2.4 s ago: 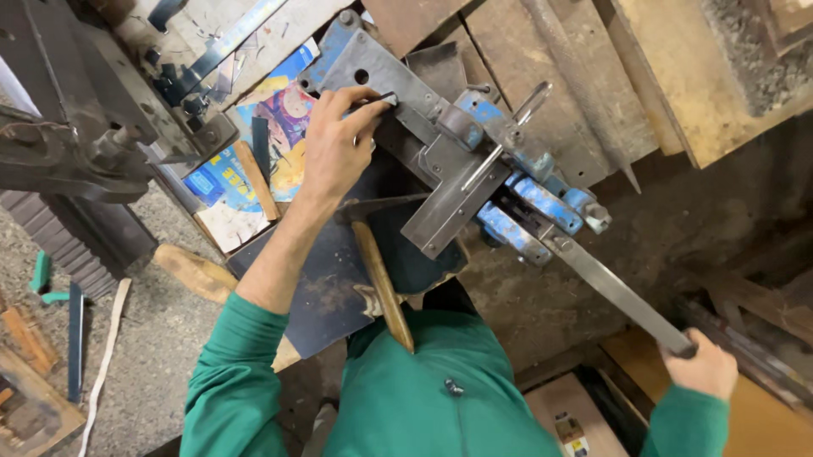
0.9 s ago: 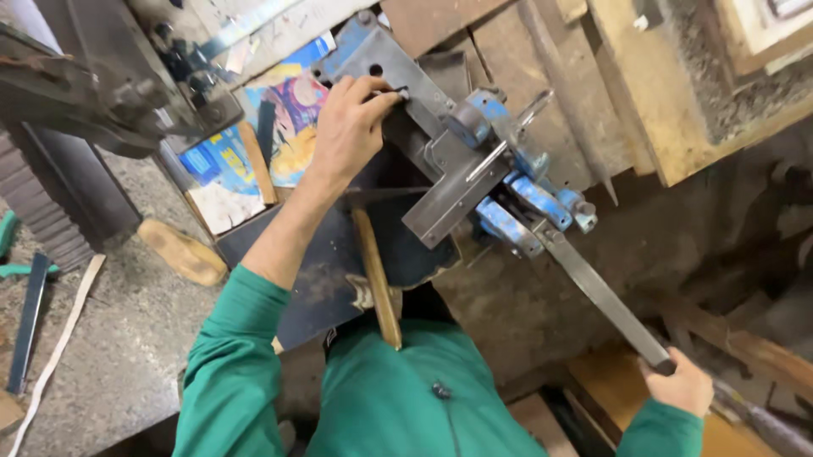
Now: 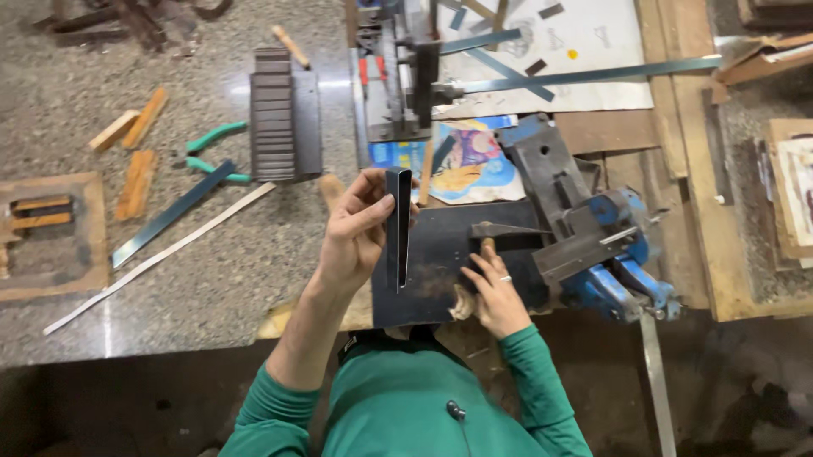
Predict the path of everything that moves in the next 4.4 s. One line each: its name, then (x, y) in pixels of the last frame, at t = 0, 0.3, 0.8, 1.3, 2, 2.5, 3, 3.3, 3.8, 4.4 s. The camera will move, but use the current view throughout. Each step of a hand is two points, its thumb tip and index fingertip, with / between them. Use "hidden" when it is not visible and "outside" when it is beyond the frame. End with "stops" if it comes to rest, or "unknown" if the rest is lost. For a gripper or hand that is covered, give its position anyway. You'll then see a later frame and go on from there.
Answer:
bent dark steel strip: (399, 228) (361, 242) (341, 256) (315, 251) (327, 243) (337, 252) (335, 273) (349, 284) (367, 305) (372, 277)
wooden block with handwriting: (426, 174) (426, 174) (426, 174) (421, 159) (426, 237) (430, 243) (363, 283) (373, 286) (386, 325) (367, 293)
wooden-handled hammer: (489, 251) (484, 260) (470, 280) stops
left hand: (389, 198)/(392, 176) (346, 216)/(362, 198) (333, 235)/(338, 222) (288, 227)/(305, 203) (308, 221)/(319, 215) (316, 229)/(330, 221) (319, 258)/(336, 248) (343, 276)/(352, 270) (359, 305)/(363, 301) (332, 276)/(340, 243)
right hand: (480, 294)/(467, 268) (462, 294)/(456, 270) (359, 285)/(367, 271) (416, 171)/(429, 154) (423, 251)/(433, 230) (426, 254)/(435, 236) (369, 307)/(370, 275) (379, 310)/(378, 279) (389, 329)/(389, 306) (403, 331)/(422, 283)

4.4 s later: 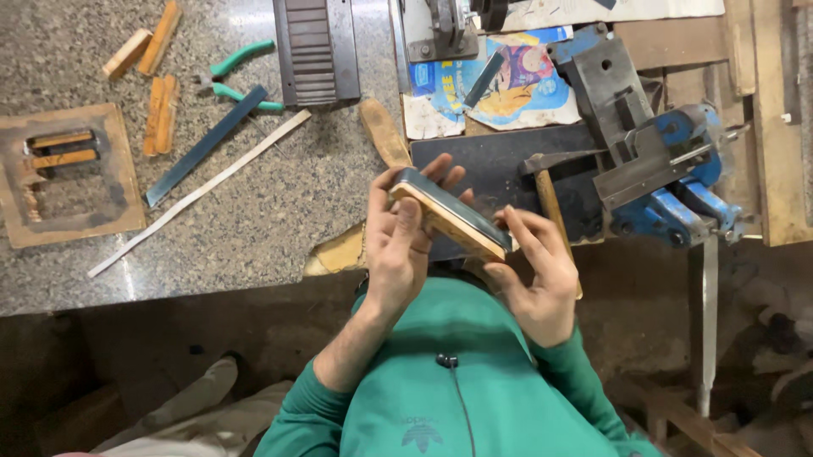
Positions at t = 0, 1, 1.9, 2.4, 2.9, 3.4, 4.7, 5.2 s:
bent dark steel strip: (453, 206) (482, 190) (508, 201) (435, 197) (299, 85) (333, 69) (349, 66) (332, 71)
wooden block with handwriting: (447, 223) (482, 194) (512, 207) (437, 185) (299, 81) hidden (320, 65) (305, 70)
wooden-handled hammer: (554, 216) (554, 216) (554, 216) (554, 216) (546, 229) (489, 224) (346, 80) (461, 206)
left hand: (415, 202)/(417, 167) (422, 175)/(433, 153) (435, 200)/(459, 167) (410, 174)/(407, 147) (306, 87)/(301, 67) (336, 81)/(337, 61) (339, 89)/(335, 62) (331, 99)/(321, 65)
right hand: (483, 264)/(507, 212) (528, 223)/(525, 197) (576, 236)/(558, 208) (470, 241)/(479, 202) (536, 226)/(557, 198) (482, 222)/(492, 191) (364, 118)/(351, 59) (462, 205)/(481, 165)

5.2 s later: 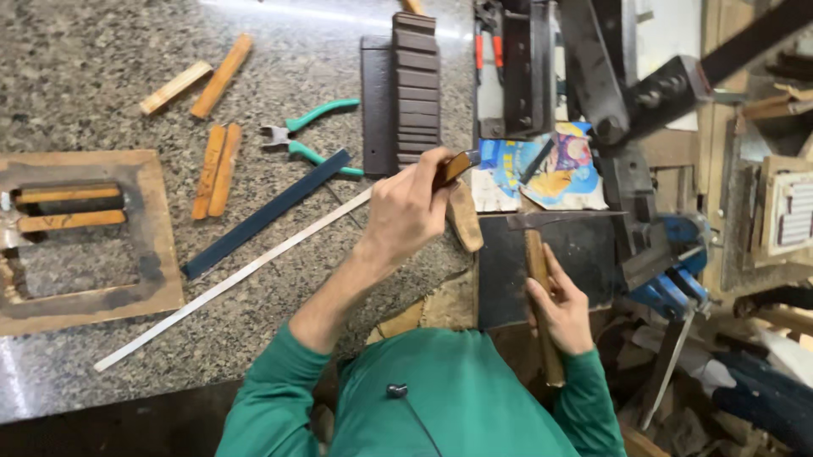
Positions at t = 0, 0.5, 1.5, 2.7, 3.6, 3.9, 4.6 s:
bent dark steel strip: (460, 160) (570, 274) (656, 322) (646, 323) (658, 324) (653, 319) (601, 297)
wooden block with handwriting: (452, 169) (612, 309) (739, 362) (726, 361) (750, 360) (738, 351) (654, 303)
wooden-handled hammer: (541, 292) (585, 280) (650, 272) stops
left hand: (448, 186)/(451, 153) (526, 295)/(558, 266) (621, 352)/(641, 319) (619, 349)/(650, 339) (614, 362)/(642, 362) (609, 354)/(631, 352) (587, 321)/(596, 314)
right hand: (531, 285)/(547, 246) (572, 287)/(583, 266) (676, 331)/(678, 313) (677, 327)/(656, 304) (698, 330)/(669, 303) (689, 324)/(664, 301) (629, 282)/(609, 274)

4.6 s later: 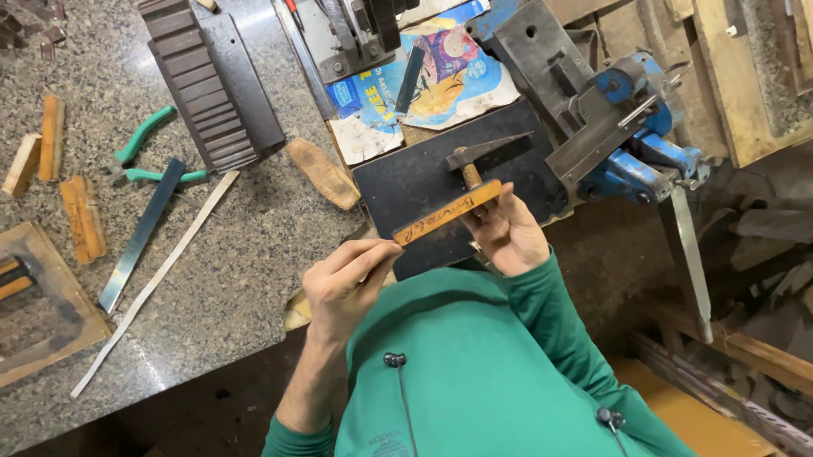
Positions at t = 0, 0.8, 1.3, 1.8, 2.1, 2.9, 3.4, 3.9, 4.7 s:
bent dark steel strip: (447, 220) (440, 215) (448, 209) (452, 207) (451, 206) (451, 212) (436, 194) (470, 134) (567, 46)
wooden block with handwriting: (447, 212) (442, 202) (446, 197) (447, 194) (446, 194) (446, 200) (396, 193) (351, 111) (351, 111)
long steel lever of the blue bender: (692, 260) (692, 260) (692, 260) (692, 260) (692, 260) (692, 260) (692, 260) (692, 260) (641, 276)
left hand: (395, 253)/(392, 244) (398, 243)/(395, 231) (403, 241)/(401, 230) (412, 237)/(408, 227) (412, 238)/(409, 228) (412, 240)/(409, 230) (402, 226)/(398, 216) (432, 175)/(428, 166) (541, 65)/(539, 55)
right hand: (513, 189)/(490, 188) (505, 182)/(487, 184) (507, 179)/(486, 179) (504, 175)/(482, 180) (500, 176)/(478, 176) (504, 177)/(488, 183) (482, 175)/(463, 172) (606, 211)/(609, 204) (685, 327)/(702, 329)

